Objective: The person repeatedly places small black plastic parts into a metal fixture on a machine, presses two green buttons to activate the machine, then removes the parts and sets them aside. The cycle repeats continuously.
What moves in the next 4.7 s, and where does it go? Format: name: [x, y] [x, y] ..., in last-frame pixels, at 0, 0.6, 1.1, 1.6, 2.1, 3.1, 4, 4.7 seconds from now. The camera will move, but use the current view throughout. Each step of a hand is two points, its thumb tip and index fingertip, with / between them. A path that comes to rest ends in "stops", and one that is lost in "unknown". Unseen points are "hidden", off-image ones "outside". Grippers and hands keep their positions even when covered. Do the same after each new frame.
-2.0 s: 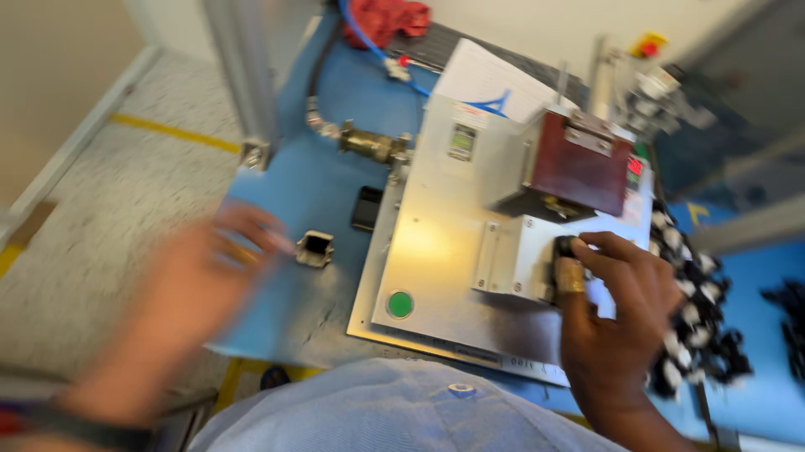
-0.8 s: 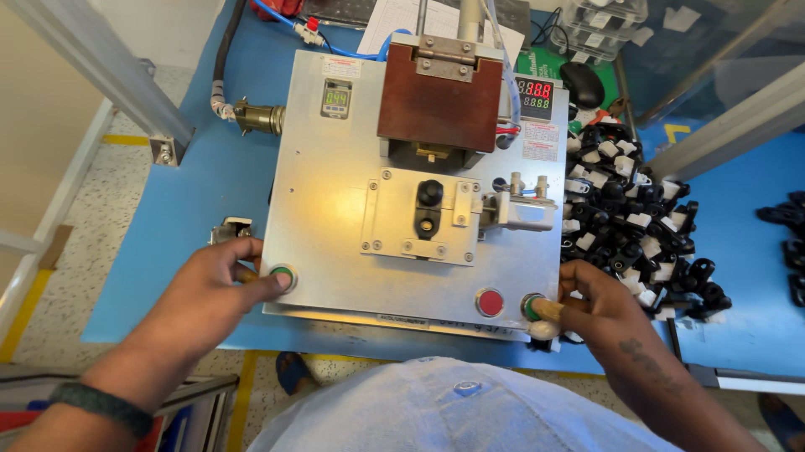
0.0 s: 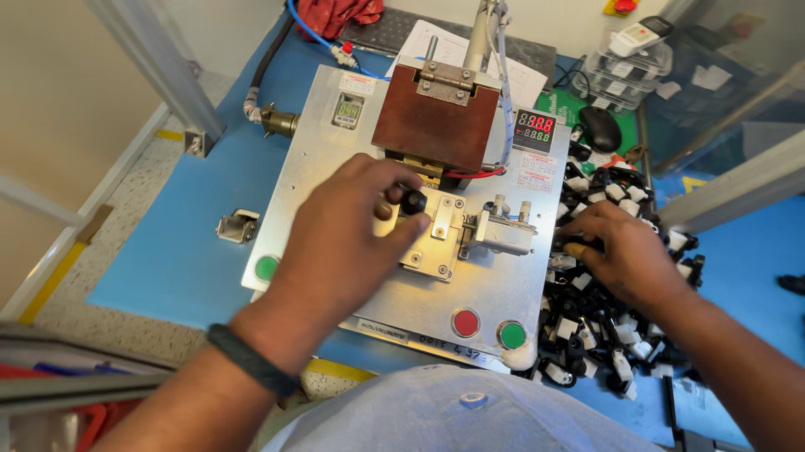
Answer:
small black plastic part: [410, 205] [246, 177] [243, 252] [243, 255] [247, 259] [242, 249] [240, 252] [238, 259]
small black plastic part: [572, 241] [429, 228] [435, 227] [425, 224] [425, 224] [437, 228] [423, 226] [415, 228]
left hand: [420, 221]/[413, 187] [233, 144]/[222, 128] [260, 251]/[267, 251] [277, 267]/[275, 262] [278, 271]/[279, 265] [252, 260]/[261, 254] [271, 263]/[270, 258] [282, 270]/[278, 262]
right hand: [572, 253]/[562, 233] [398, 215]/[407, 186] [395, 220]/[402, 185] [519, 342]/[524, 330] [509, 276]/[534, 235] [393, 202]/[403, 210] [394, 223]/[395, 194] [514, 342]/[516, 335]

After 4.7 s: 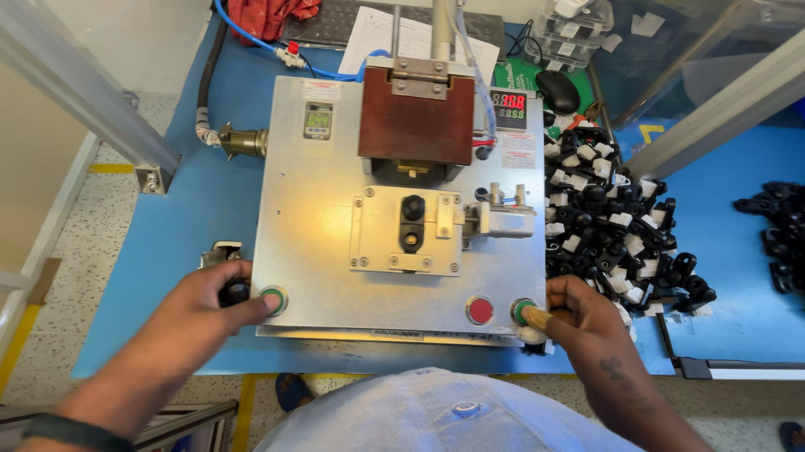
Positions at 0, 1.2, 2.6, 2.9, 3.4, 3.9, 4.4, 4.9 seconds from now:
small black plastic part: [234, 293] [393, 191] [217, 291] [216, 295] [157, 314] [179, 298] [212, 280] [216, 290]
small black plastic part: [411, 223] [416, 214] [242, 281] [243, 283] [216, 285] [238, 285] [258, 280] [241, 289]
small black plastic part: hidden [526, 209] [417, 220] [417, 220] [418, 212] [417, 219] [408, 223] [408, 223]
left hand: [286, 295]/[278, 287] [435, 215]/[418, 195] [275, 300]/[262, 287] [271, 294]/[263, 289] [213, 295]/[216, 289] [234, 286]/[235, 284] [271, 293]/[269, 288] [274, 304]/[264, 289]
right hand: [529, 314]/[528, 306] [548, 225]/[543, 187] [523, 311]/[526, 306] [528, 291]/[545, 265] [393, 226]/[396, 208] [395, 203]/[410, 220] [451, 224]/[464, 219] [526, 321]/[525, 308]

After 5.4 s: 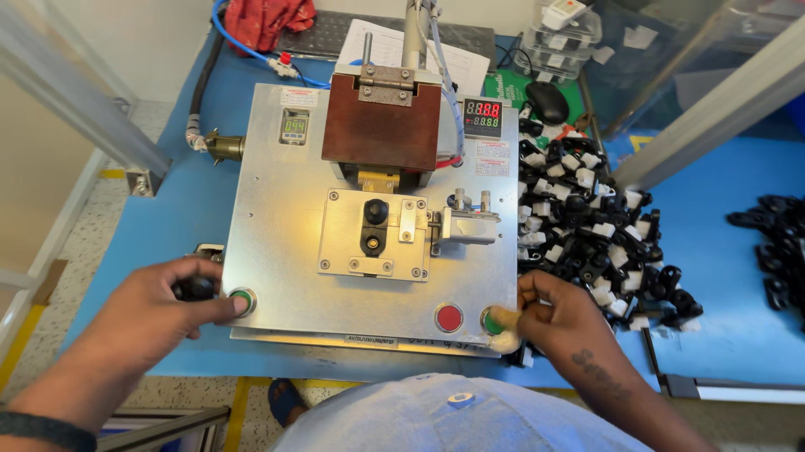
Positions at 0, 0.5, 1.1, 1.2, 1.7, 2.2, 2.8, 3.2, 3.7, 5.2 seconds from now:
small black plastic part: [184, 290] [253, 251] [230, 179] [139, 209] [152, 299] [165, 293] [153, 303] [124, 294] [135, 271] [178, 279]
small black plastic part: [201, 288] [283, 240] [248, 171] [157, 197] [169, 294] [191, 292] [181, 294] [153, 284] [165, 265] [204, 280]
small black plastic part: [374, 226] [374, 226] [286, 191] [203, 208] [197, 293] hidden hidden hidden hidden hidden
small black plastic part: hidden [567, 237] [400, 243] [389, 236] [387, 229] [383, 229] [383, 229] [374, 228] [379, 231] [367, 229]
left hand: [246, 301]/[230, 289] [326, 245]/[311, 239] [280, 184]/[268, 166] [198, 197]/[192, 180] [212, 299]/[205, 288] [233, 307]/[207, 301] [218, 299]/[199, 306] [185, 285]/[182, 292] [194, 270]/[190, 277] [233, 307]/[213, 295]
right hand: [496, 319]/[506, 310] [560, 243]/[565, 230] [364, 221]/[379, 215] [340, 204]/[359, 195] [321, 207]/[334, 200] [502, 332]/[509, 324] [451, 271]/[471, 230] [331, 229]/[335, 203] [339, 234]/[340, 210] [492, 328]/[498, 322]

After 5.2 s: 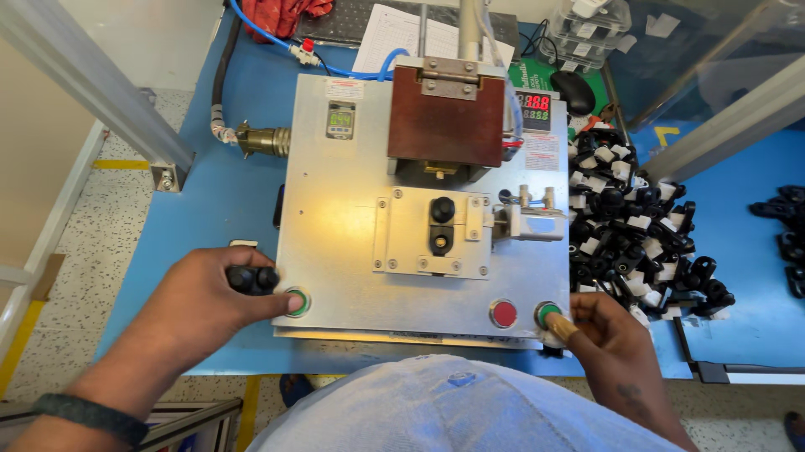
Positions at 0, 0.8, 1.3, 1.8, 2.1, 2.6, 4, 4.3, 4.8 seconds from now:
small black plastic part: [241, 279] [273, 250] [417, 204] [190, 268] [154, 302] [198, 354] [273, 363] [277, 368] [264, 367]
small black plastic part: [267, 279] [300, 237] [441, 208] [229, 258] [196, 289] [235, 336] [302, 346] [306, 351] [293, 350]
small black plastic part: hidden hidden hidden [261, 267] [226, 296] [261, 342] hidden hidden hidden
small black plastic part: hidden [559, 271] [573, 272] [500, 219] [464, 222] [461, 221] [445, 221] stops
left hand: [299, 305]/[275, 294] [334, 247]/[306, 241] [457, 224]/[445, 194] [262, 269]/[258, 250] [226, 298]/[222, 275] [264, 354]/[259, 319] [302, 364]/[295, 340] [308, 367]/[299, 341] [304, 359]/[293, 331]
right hand: [550, 315]/[551, 309] [559, 278]/[558, 259] [549, 279]/[555, 252] [503, 210]/[498, 200] [412, 204]/[426, 182] [490, 361]/[505, 332] [463, 294]/[443, 243] [537, 353]/[543, 321] [561, 348]/[557, 330]

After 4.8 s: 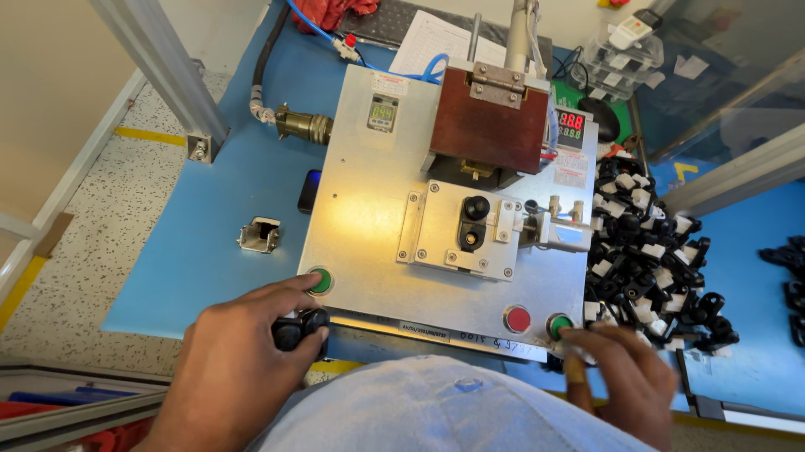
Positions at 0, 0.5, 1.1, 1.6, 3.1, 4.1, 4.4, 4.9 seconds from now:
small black plastic part: [473, 223] [482, 214] [486, 210] [497, 216] [443, 215] [458, 218] [349, 163] [271, 271]
small black plastic part: hidden hidden hidden hidden hidden [587, 200] [477, 220] [476, 222]
left hand: [326, 331]/[318, 303] [81, 294]/[73, 276] outside [225, 316]/[234, 290] [329, 273]/[319, 266] [489, 211]/[478, 187] [350, 155]/[331, 133] [268, 255]/[267, 246]
right hand: [572, 355]/[571, 336] [476, 247]/[476, 213] [468, 213]/[473, 208] [468, 197]/[477, 211] [557, 315]/[560, 306] [613, 219]/[621, 180] [470, 224]/[464, 187] [475, 219]/[465, 184]

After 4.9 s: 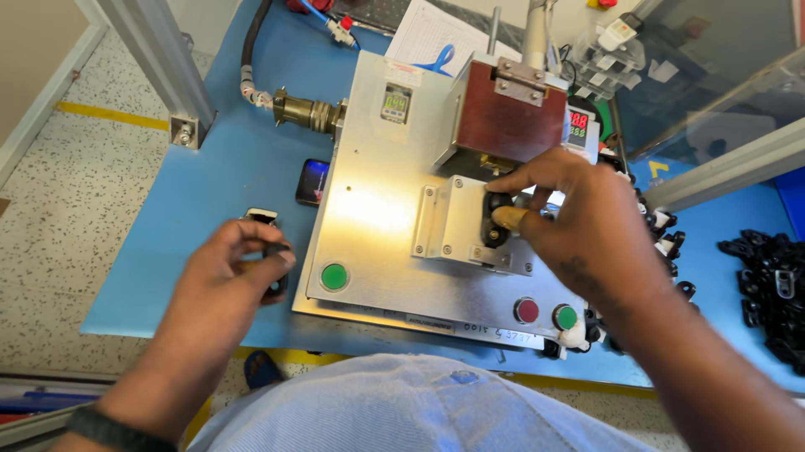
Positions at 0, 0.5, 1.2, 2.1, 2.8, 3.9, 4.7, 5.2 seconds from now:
small black plastic part: [274, 267] [264, 276] [249, 290] [281, 260] [298, 259] [234, 246] [434, 177] [263, 246]
small black plastic part: [496, 217] [484, 211] [484, 211] [497, 215] [490, 213] [490, 213] [498, 202] [295, 239]
small black plastic part: hidden hidden hidden hidden hidden hidden [566, 210] [496, 211]
left hand: [286, 254]/[282, 244] [344, 272]/[338, 261] [277, 253]/[279, 241] [298, 248]/[300, 245] [339, 273]/[334, 263] [333, 258]/[317, 242] [525, 192]/[513, 174] [313, 235]/[305, 223]
right hand: [504, 215]/[494, 181] [571, 317]/[570, 306] [564, 244]/[589, 205] [499, 202]/[505, 204] [573, 308]/[587, 296] [619, 271]/[630, 258] [591, 206]/[584, 178] [494, 202]/[494, 180]

